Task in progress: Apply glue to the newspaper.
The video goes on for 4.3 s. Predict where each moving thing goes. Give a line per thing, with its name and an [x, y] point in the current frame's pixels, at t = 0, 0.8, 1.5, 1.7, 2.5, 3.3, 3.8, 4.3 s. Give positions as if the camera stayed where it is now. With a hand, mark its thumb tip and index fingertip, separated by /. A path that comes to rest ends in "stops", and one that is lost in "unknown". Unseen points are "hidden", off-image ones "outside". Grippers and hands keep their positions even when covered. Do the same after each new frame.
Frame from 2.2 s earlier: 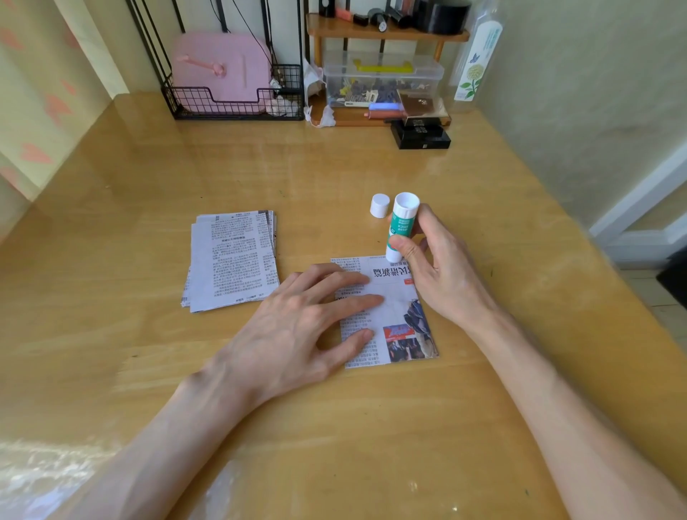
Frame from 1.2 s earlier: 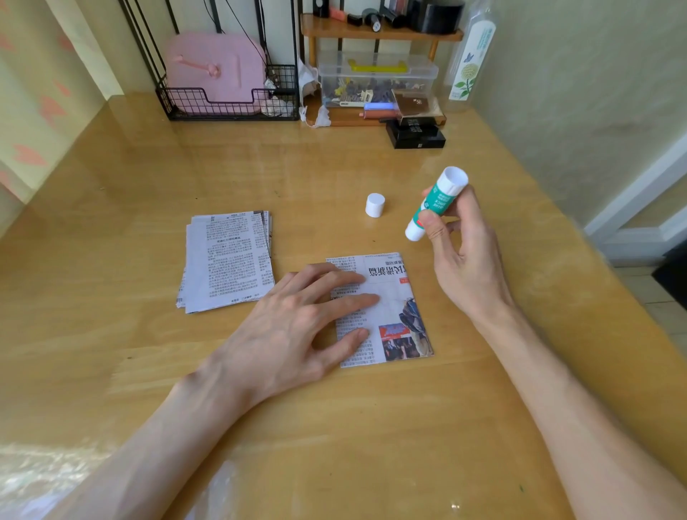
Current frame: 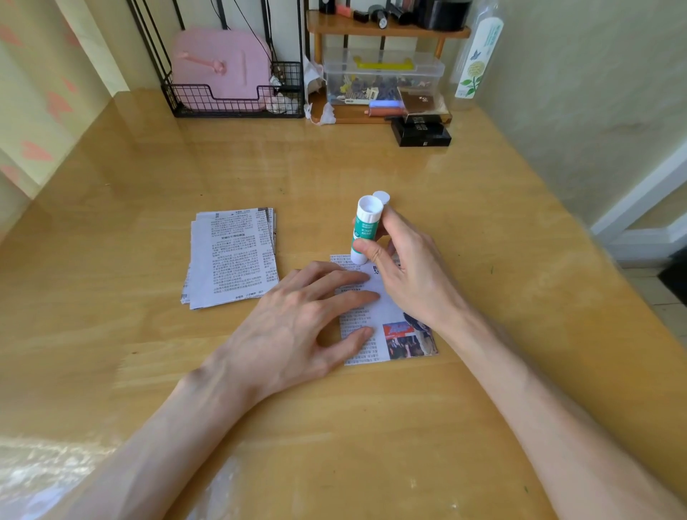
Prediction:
green and white glue stick: [365, 228] [402, 227] [406, 226] [409, 225] [415, 224] [452, 202] [436, 204] [386, 214]
newspaper piece with colour photo: [383, 308] [383, 307] [383, 307] [383, 307] [382, 307] [378, 299] [378, 288] [379, 284]
left hand: [368, 326]/[370, 296] [369, 327]/[371, 295] [368, 327]/[371, 295] [369, 327]/[373, 295] [368, 326]/[372, 295] [364, 322]/[360, 292] [367, 326]/[382, 293] [388, 330]/[384, 286]
right hand: [359, 240]/[367, 238] [392, 238]/[399, 237] [398, 235]/[405, 233] [401, 235]/[409, 235] [407, 234]/[415, 235] [441, 208]/[445, 207] [426, 208]/[426, 205] [378, 222]/[377, 209]

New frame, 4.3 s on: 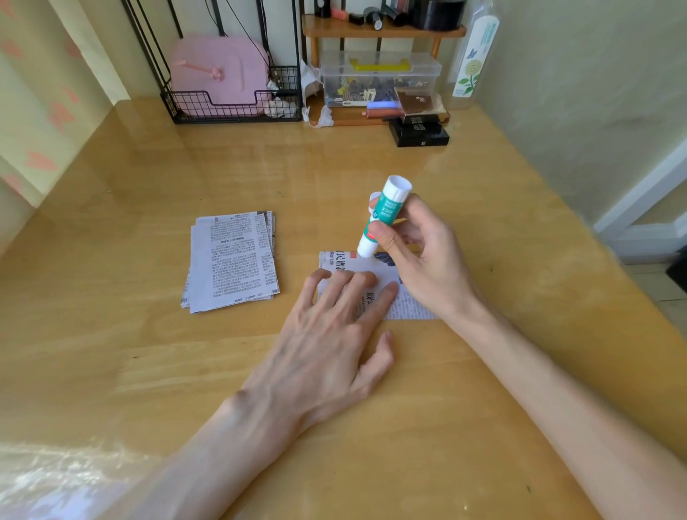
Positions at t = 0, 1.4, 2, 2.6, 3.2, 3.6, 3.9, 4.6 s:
green and white glue stick: [383, 214] [322, 222] [330, 219] [332, 221] [359, 206] [361, 201] [350, 209] [339, 216]
left hand: [387, 330]/[383, 287] [365, 327]/[367, 296] [364, 326]/[368, 291] [367, 331]/[364, 293] [365, 326]/[368, 286] [302, 276]/[312, 259] [311, 278]/[309, 267] [316, 296]/[313, 266]
right hand: [375, 222]/[374, 209] [316, 232]/[327, 222] [324, 229]/[336, 222] [324, 229]/[337, 222] [351, 216]/[361, 208] [353, 209]/[360, 202] [341, 218]/[350, 213] [331, 226]/[337, 216]

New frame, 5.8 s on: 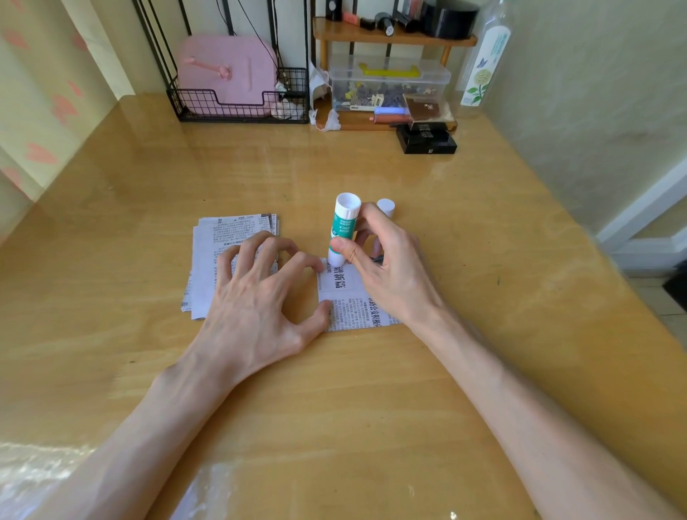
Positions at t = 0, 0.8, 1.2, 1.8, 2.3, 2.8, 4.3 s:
green and white glue stick: [342, 228] [355, 212] [364, 208] [336, 232] [338, 232] [348, 231] [404, 223]
right hand: [334, 240]/[348, 240] [346, 222]/[355, 220] [358, 217]/[361, 203] [324, 239]/[344, 236] [332, 241]/[343, 239] [342, 239]/[353, 234] [400, 230]/[409, 227]

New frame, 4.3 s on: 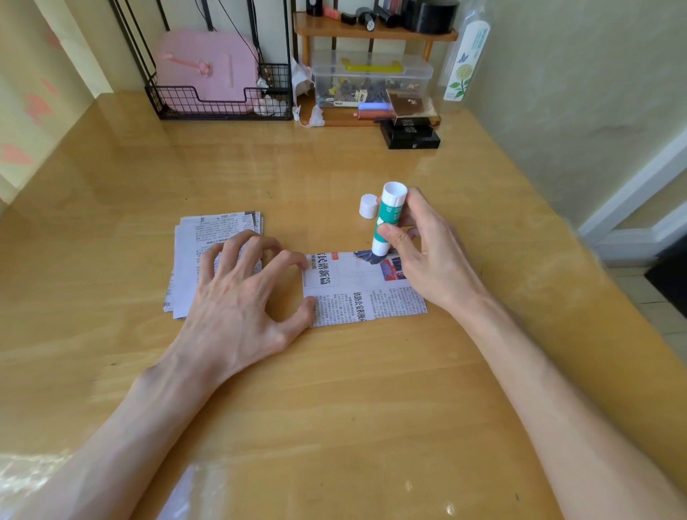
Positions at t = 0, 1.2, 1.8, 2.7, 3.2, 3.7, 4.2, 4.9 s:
green and white glue stick: [388, 218] [416, 219] [348, 222] [323, 230] [343, 228] [364, 227] [384, 225] [412, 224]
right hand: [384, 225]/[392, 221] [409, 227]/[419, 222] [342, 230]/[349, 221] [318, 240]/[334, 236] [336, 238]/[353, 235] [360, 237]/[373, 233] [379, 236]/[387, 227] [406, 232]/[417, 226]

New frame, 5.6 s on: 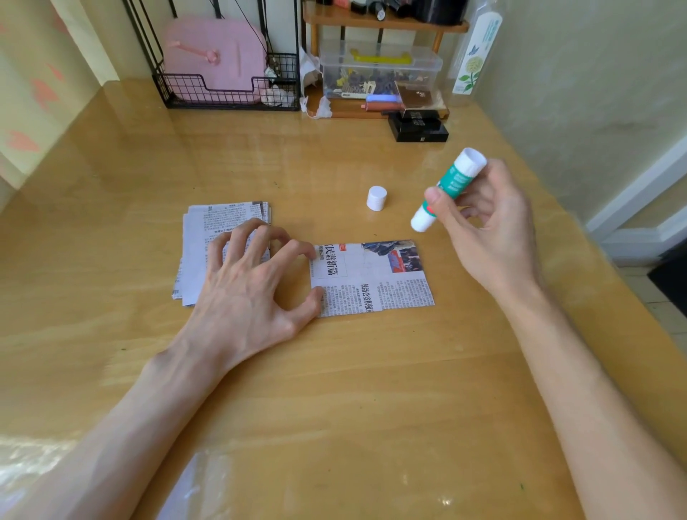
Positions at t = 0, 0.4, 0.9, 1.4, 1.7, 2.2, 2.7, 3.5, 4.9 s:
green and white glue stick: [449, 189] [347, 215] [325, 227] [339, 226] [358, 225] [382, 224] [414, 219] [359, 224] [351, 232]
right hand: [430, 189]/[450, 184] [334, 223]/[349, 218] [317, 235]/[335, 233] [329, 234]/[350, 232] [348, 235]/[365, 225] [374, 234]/[381, 217] [406, 228]/[420, 220] [350, 234]/[359, 222] [341, 242]/[357, 235]

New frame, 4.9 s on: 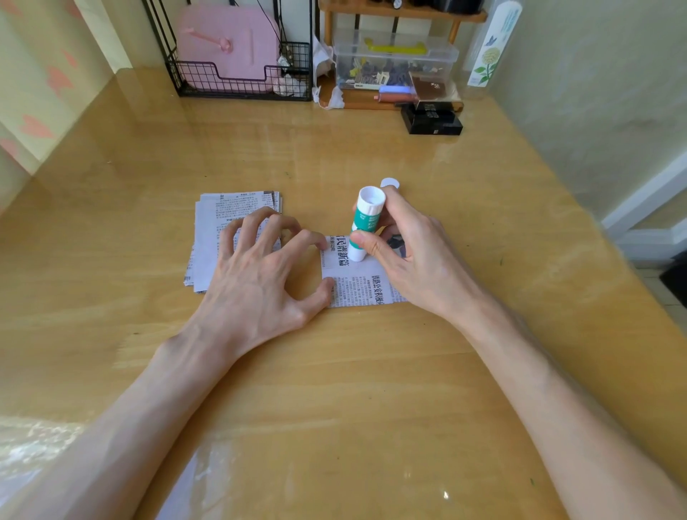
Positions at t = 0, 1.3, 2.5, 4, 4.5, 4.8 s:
green and white glue stick: [364, 222] [432, 219] [354, 227] [362, 229] [373, 224] [397, 222]
right hand: [354, 232]/[369, 226] [421, 225]/[437, 222] [347, 236]/[353, 211] [348, 245]/[363, 206] [361, 237]/[377, 229] [386, 234]/[397, 221]

